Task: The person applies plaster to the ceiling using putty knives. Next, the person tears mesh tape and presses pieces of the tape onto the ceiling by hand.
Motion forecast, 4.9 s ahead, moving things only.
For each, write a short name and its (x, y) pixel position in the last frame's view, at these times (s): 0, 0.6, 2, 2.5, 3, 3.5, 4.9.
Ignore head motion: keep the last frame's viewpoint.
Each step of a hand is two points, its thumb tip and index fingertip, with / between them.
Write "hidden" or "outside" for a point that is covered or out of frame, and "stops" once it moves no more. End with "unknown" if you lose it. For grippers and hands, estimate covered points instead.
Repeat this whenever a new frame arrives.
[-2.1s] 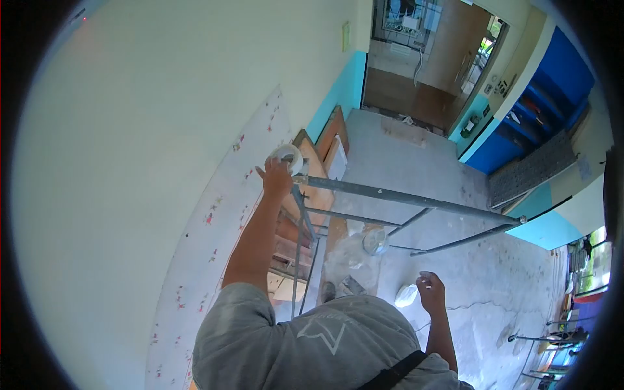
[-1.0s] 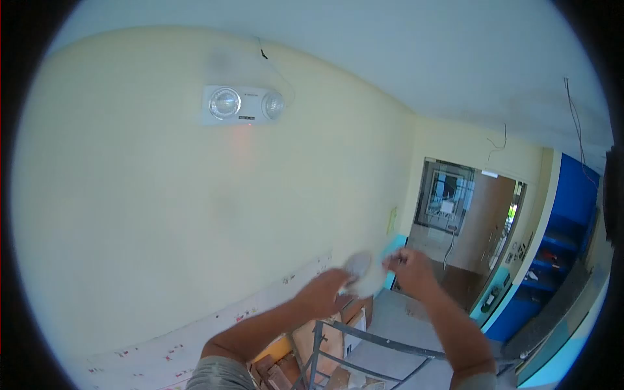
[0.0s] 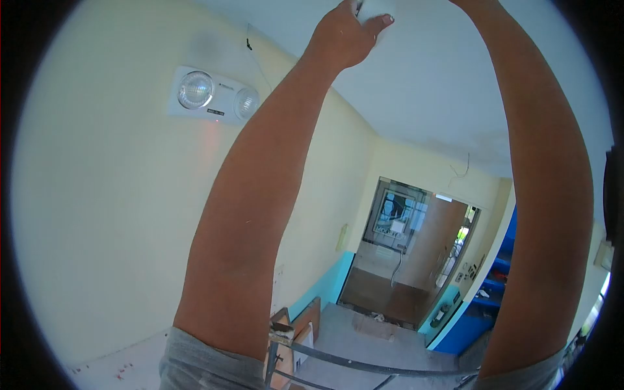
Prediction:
roll of white mesh tape: (374, 10) (390, 201) (368, 374) outside outside outside outside
wide plaster-stained putty knife: (281, 332) (281, 332) (281, 332) (280, 327) (330, 358) outside (325, 364)
left hand: (379, 18)/(350, 10) (395, 222)/(380, 200) (363, 377)/(357, 365) (275, 342)/(275, 333) (321, 367)/(328, 360) outside (317, 371)/(323, 365)
right hand: outside (410, 194)/(421, 181) (376, 374)/(381, 361) outside/(386, 387) outside/(389, 388) outside outside/(374, 387)

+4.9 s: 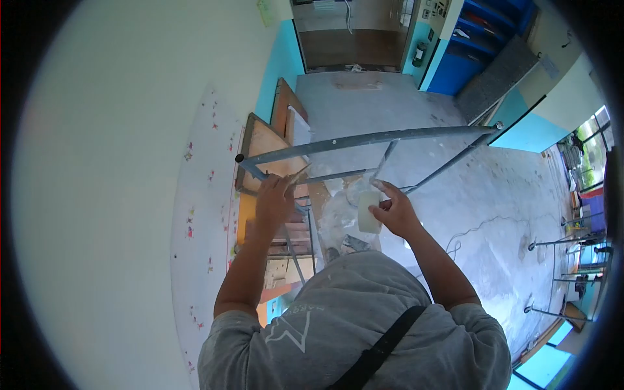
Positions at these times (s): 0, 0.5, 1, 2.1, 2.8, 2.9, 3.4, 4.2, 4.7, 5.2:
roll of white mesh tape: (369, 212) (367, 215) (378, 216) (299, 164) (233, 152) (233, 153) (225, 168) stops
wide plaster-stained putty knife: (296, 176) (353, 201) (244, 149) (252, 162) stops
strip of mesh tape: hidden hidden (383, 181) (358, 148) (391, 187) (383, 185) hidden hidden hidden hidden
left hand: (294, 192)/(295, 180) (332, 210)/(343, 200) (241, 161)/(239, 155) (300, 185)/(292, 175) (238, 163)/(233, 158) (238, 163)/(232, 157) (43, 215)/(37, 222) unknown
right hand: (372, 210)/(374, 183) (367, 208)/(370, 181) (380, 213)/(385, 185) (349, 181)/(356, 161) (388, 196)/(390, 184) (381, 187)/(382, 180) unknown

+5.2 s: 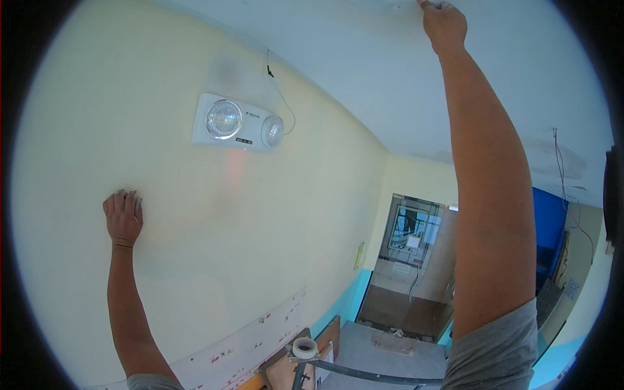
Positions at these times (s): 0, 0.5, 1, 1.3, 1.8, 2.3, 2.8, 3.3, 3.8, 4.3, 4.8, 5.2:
strip of mesh tape: (409, 4) (410, 6) (404, 7) (403, 5) (405, 4) (407, 3) (397, 3) (406, 2) (406, 2) hidden hidden hidden
left hand: (135, 200)/(131, 192) (135, 200)/(131, 191) (135, 200)/(131, 192) (135, 199)/(131, 191) (135, 200)/(131, 192) (134, 199)/(130, 192) (134, 200)/(130, 192) (134, 200)/(130, 192) (134, 200)/(130, 194) (133, 200)/(128, 192) (193, 253)/(180, 245) (308, 353)/(305, 342)
right hand: (421, 1)/(434, 10) outside/(437, 9) outside outside/(423, 1) outside/(424, 0) outside outside/(406, 6) (415, 5)/(421, 12) outside/(444, 8) (456, 11)/(468, 21) (526, 197)/(536, 177) outside

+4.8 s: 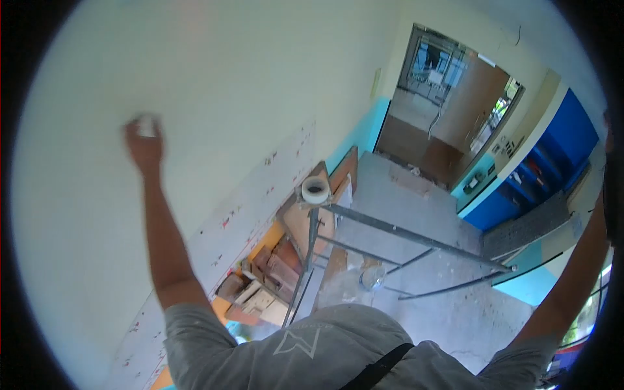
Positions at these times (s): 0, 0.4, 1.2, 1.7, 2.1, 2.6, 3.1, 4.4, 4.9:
roll of white mesh tape: (315, 190) (317, 190) (366, 167) outside hidden hidden hidden (433, 269) (425, 278)
left hand: (154, 120)/(139, 118) (317, 200)/(312, 186) (358, 188)/(359, 173) unknown

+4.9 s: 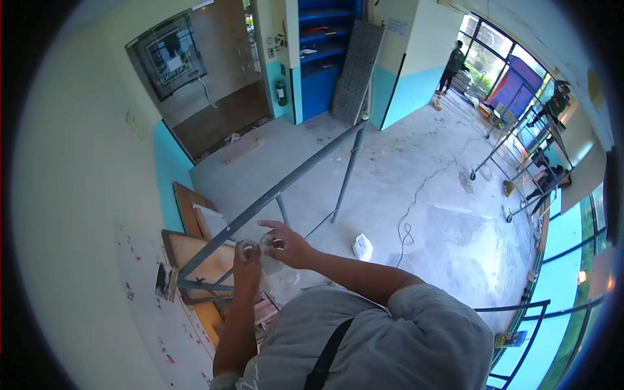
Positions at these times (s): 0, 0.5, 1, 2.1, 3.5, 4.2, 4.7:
roll of white mesh tape: (261, 253) (273, 258) (290, 261) (277, 241) (276, 253) (269, 264) (296, 264)
wide plaster-stained putty knife: (166, 281) (166, 281) (165, 277) (263, 252) (264, 261) (245, 258) (166, 270)
left hand: (256, 247)/(254, 244) (264, 251)/(254, 241) (177, 284)/(172, 279) (254, 272)/(261, 257) (255, 282)/(258, 264) (235, 277)/(236, 263) (168, 282)/(163, 278)
right hand: (267, 251)/(264, 241) (275, 257)/(270, 245) (291, 256)/(286, 240) (284, 246)/(271, 225) (278, 258)/(264, 237) (272, 267)/(260, 239) (298, 262)/(290, 235)

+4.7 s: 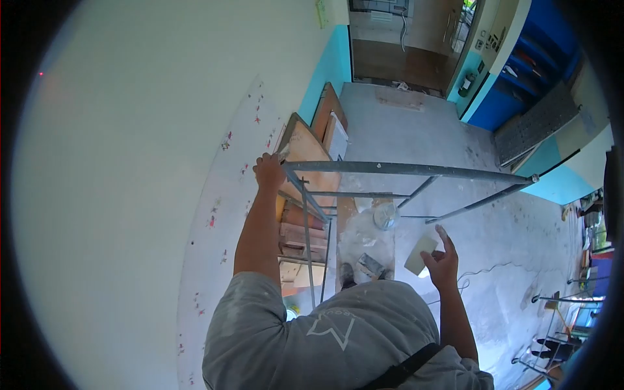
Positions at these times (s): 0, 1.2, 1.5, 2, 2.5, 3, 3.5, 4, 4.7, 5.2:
roll of white mesh tape: (420, 254) (368, 202) (275, 153) (277, 156) (264, 173) stops
wide plaster-stained putty knife: (282, 154) (287, 168) stops
strip of mesh tape: (437, 223) (404, 188) (421, 217) (424, 226) (149, 7) hidden hidden hidden hidden hidden
left hand: (278, 167)/(276, 159) (357, 220)/(349, 206) (280, 166)/(275, 158) (283, 168)/(273, 157) (129, 79)/(136, 42) unknown
right hand: (426, 256)/(439, 229) (390, 211)/(397, 192) (414, 222)/(416, 216) (422, 233)/(428, 220) (225, 1)/outside unknown

